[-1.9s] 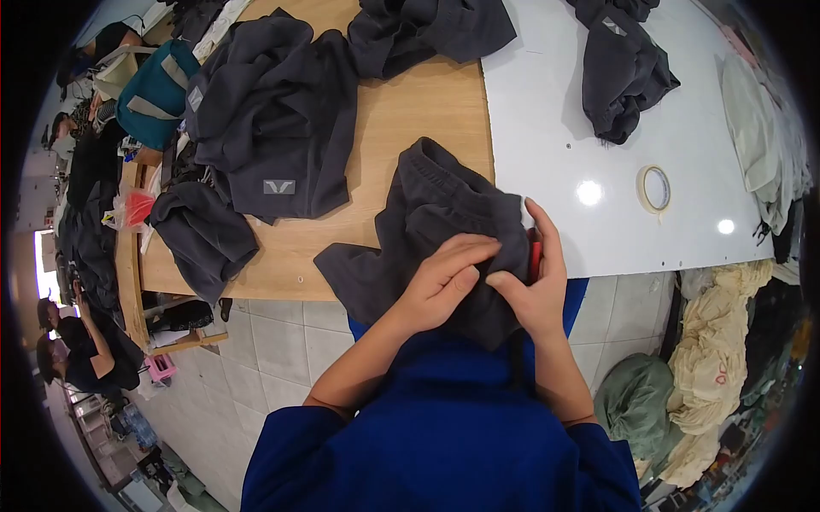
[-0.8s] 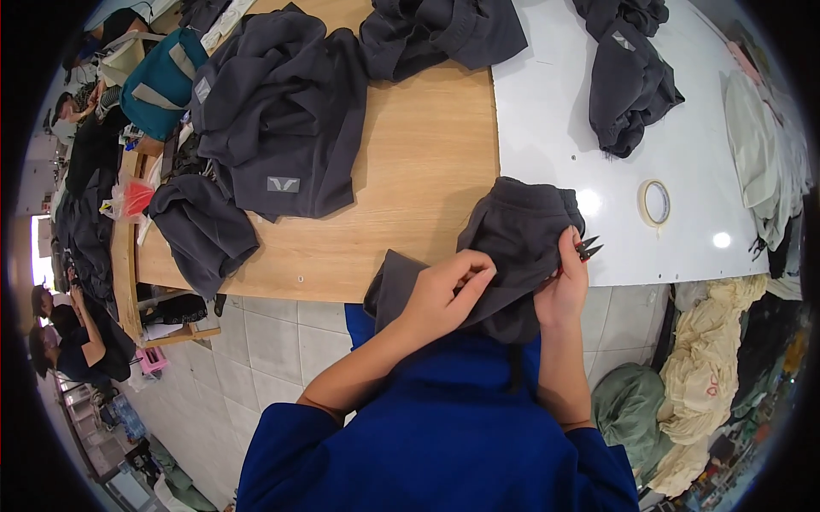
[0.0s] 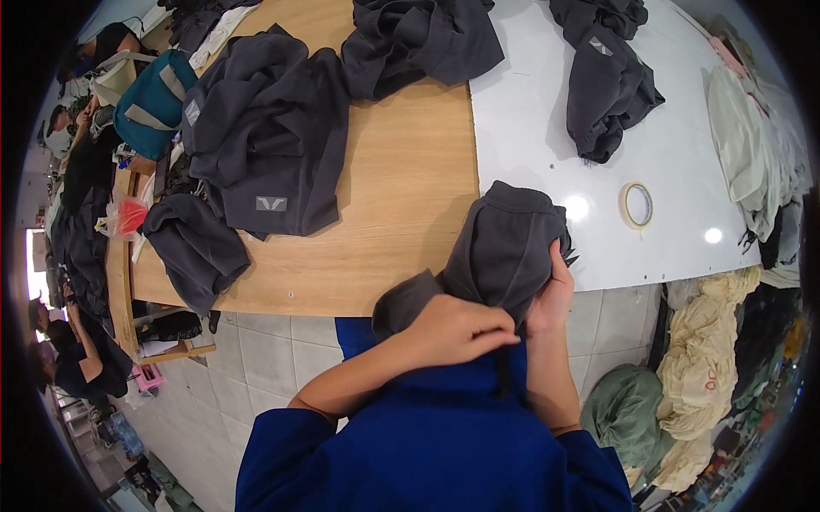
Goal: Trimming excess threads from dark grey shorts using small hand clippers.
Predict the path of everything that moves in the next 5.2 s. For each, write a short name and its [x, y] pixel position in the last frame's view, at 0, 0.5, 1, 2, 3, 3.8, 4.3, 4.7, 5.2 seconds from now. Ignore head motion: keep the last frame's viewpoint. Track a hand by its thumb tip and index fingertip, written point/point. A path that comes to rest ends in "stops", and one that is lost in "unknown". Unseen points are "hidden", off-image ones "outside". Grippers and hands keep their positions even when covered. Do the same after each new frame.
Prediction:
dark grey shorts: [500, 256] [509, 270] [502, 278] [495, 282] [491, 284] [486, 287] [476, 257] [476, 252] [478, 250]
red-handled thread clippers: [568, 256] [589, 259] [581, 256] [522, 273] [521, 274] [516, 267] [534, 268] [500, 268] [510, 270]
left hand: [512, 339]/[503, 332] [473, 368]/[463, 352] [497, 243]/[499, 233] [480, 267]/[482, 246] [486, 260]/[471, 235] [471, 248]/[475, 256] [429, 201]/[424, 186] [454, 271]/[440, 251] [445, 265]/[435, 256]
right hand: [556, 241]/[531, 226] [580, 241]/[557, 222] [573, 250]/[551, 231] [510, 273]/[522, 255] [505, 274]/[520, 251] [503, 268]/[515, 250] [517, 271]/[527, 248] [496, 274]/[497, 250] [500, 271]/[502, 251]

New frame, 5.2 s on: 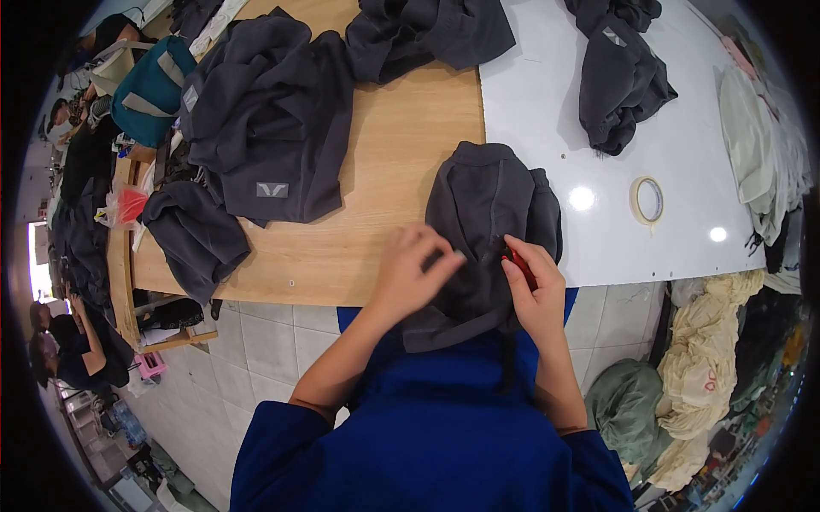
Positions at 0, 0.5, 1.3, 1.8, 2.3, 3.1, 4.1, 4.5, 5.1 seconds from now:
dark grey shorts: [484, 241] [480, 243] [490, 241] [490, 242] [490, 243] [489, 245] [483, 248] [483, 245] [451, 225]
red-handled thread clippers: [518, 262] [519, 255] [527, 288] [494, 280] [495, 280] [494, 278] [527, 279] [519, 282] [508, 297]
left hand: [450, 255]/[440, 245] [442, 280]/[441, 280] [473, 287]/[462, 269] [476, 288]/[466, 272] unknown
right hand: [507, 263]/[509, 242] [512, 253]/[511, 234] [517, 289]/[515, 267] [506, 292]/[502, 270] [508, 293]/[505, 272] [504, 291]/[503, 271] [522, 285]/[526, 261] [518, 293]/[522, 262] [484, 289]/[500, 256]

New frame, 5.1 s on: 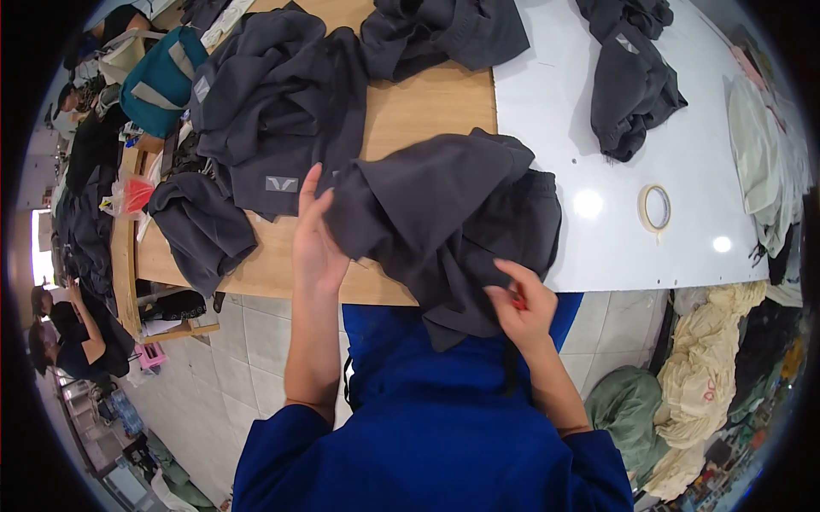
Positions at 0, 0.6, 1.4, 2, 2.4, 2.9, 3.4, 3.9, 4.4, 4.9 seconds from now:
dark grey shorts: [461, 225] [481, 226] [478, 227] [477, 223] [476, 231] [479, 227] [469, 225] [477, 220] stops
red-handled thread clippers: [515, 300] [574, 277] [511, 279] [553, 276] [673, 310] [497, 291] [503, 262] [514, 259] [513, 254] [506, 257]
left hand: [322, 192]/[315, 164] [463, 300]/[461, 238] [433, 283]/[461, 266] [454, 288]/[472, 254] [387, 256]/[395, 226] [401, 236]/[425, 280] [420, 261]/[435, 271] [444, 249]/[456, 264] [447, 247]/[458, 260] [449, 248]/[454, 269]
right hand: [491, 290]/[508, 258] [572, 258]/[552, 246] [487, 268]/[486, 248] [538, 254]/[539, 253] [678, 287]/[697, 299] [462, 285]/[465, 274] [491, 274]/[500, 234] [492, 271]/[488, 246] [496, 266]/[492, 242] [489, 271]/[485, 251]

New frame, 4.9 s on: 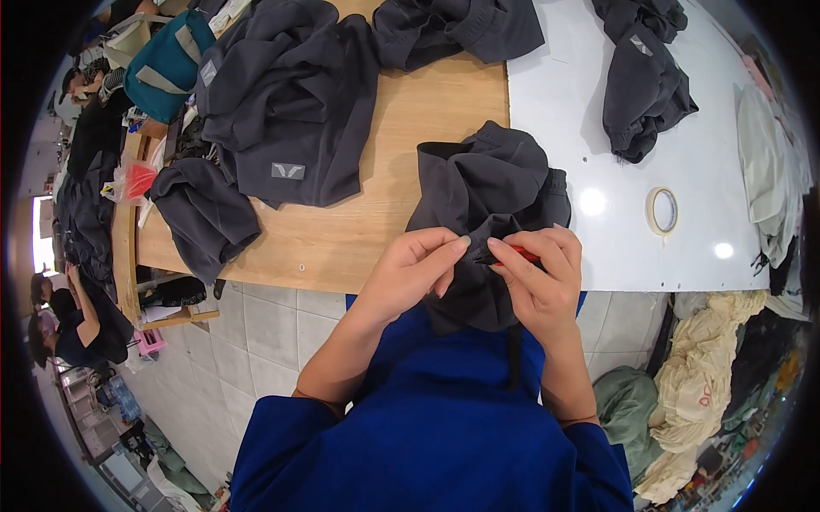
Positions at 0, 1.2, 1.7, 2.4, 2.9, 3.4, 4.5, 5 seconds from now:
red-handled thread clippers: [518, 253] [529, 259] [536, 290] [515, 258] [506, 265] [510, 268] hidden [531, 275]
left hand: [460, 242]/[464, 263] [442, 240]/[452, 246] [446, 235]/[458, 244] [448, 242]/[456, 206] [454, 249]/[455, 208] [452, 251]/[448, 205] [461, 261]/[460, 205] [450, 271]/[456, 244]
right hand: [499, 267]/[496, 247] [493, 240]/[501, 222] [491, 276]/[497, 272] [499, 264]/[514, 239] [499, 269]/[510, 247] [499, 274]/[512, 254] [496, 285]/[500, 265] [489, 258]/[500, 250]

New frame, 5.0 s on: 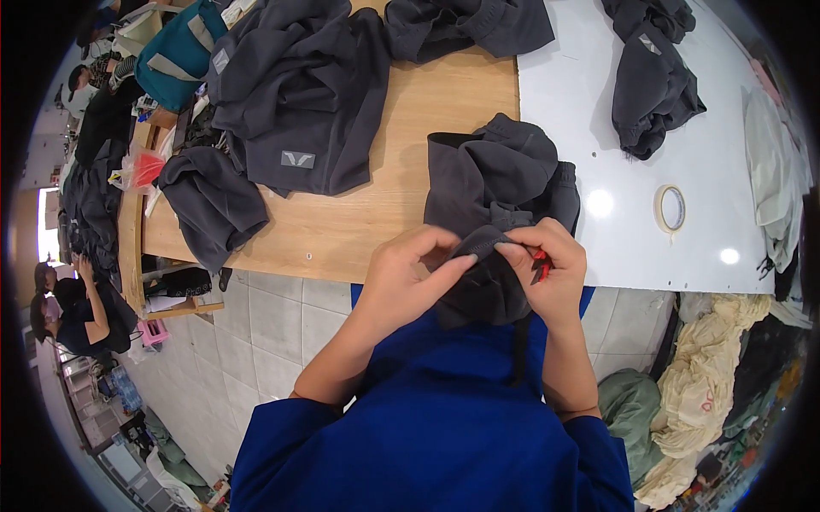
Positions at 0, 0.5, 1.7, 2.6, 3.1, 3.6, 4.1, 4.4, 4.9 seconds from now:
red-handled thread clippers: [539, 265] [516, 273] [530, 281] [545, 285] [539, 262] [524, 296] [558, 298] [538, 304] [512, 256]
left hand: [459, 260]/[465, 234] [447, 238]/[468, 229] [472, 257]/[480, 239] [468, 244]/[476, 234] [461, 249]/[456, 203] [460, 263]/[467, 239] [473, 275]/[491, 258] [477, 270]/[482, 255] [431, 230]/[436, 230]
right hand: [498, 248]/[509, 240] [476, 266]/[494, 249] [495, 256]/[500, 256] [499, 274]/[505, 269] [516, 280]/[531, 238] [483, 270]/[498, 264] [514, 277]/[509, 282] [485, 294]/[497, 269] [498, 266]/[505, 232]

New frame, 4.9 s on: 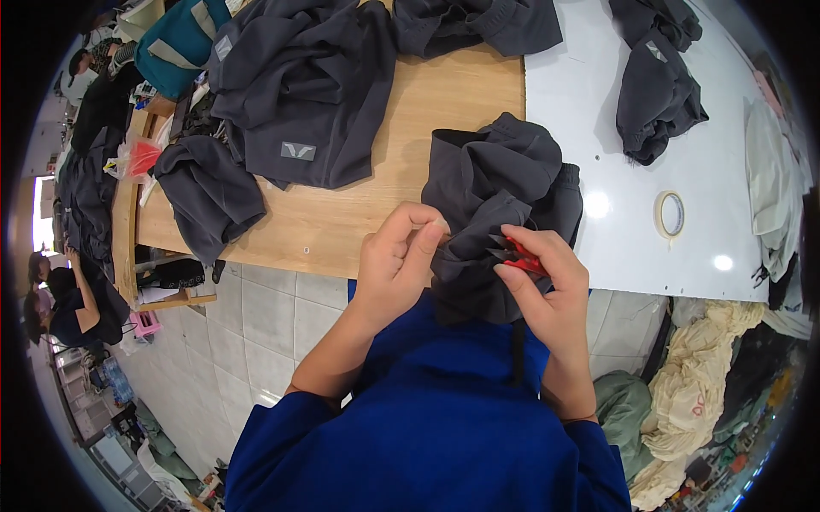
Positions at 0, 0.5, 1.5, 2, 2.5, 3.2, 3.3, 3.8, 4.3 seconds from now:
red-handled thread clippers: [518, 256] [495, 261] [507, 263] [469, 263] [439, 311] [511, 278] [544, 280] [532, 313] [505, 319]
left hand: [437, 227]/[442, 227] [451, 242]/[444, 237] [444, 235]/[443, 233] [384, 221]/[385, 224] [389, 250]/[375, 232] [396, 214]/[426, 196] [412, 203]/[456, 194] [454, 207]/[491, 223] [489, 218]/[497, 213]
right hand: [503, 265]/[511, 232] [489, 265]/[497, 231] [497, 270]/[504, 229] [461, 265]/[449, 246] [445, 309]/[421, 284] [496, 264]/[489, 241] [521, 262]/[519, 241] [503, 266]/[515, 249] [490, 280]/[493, 270]

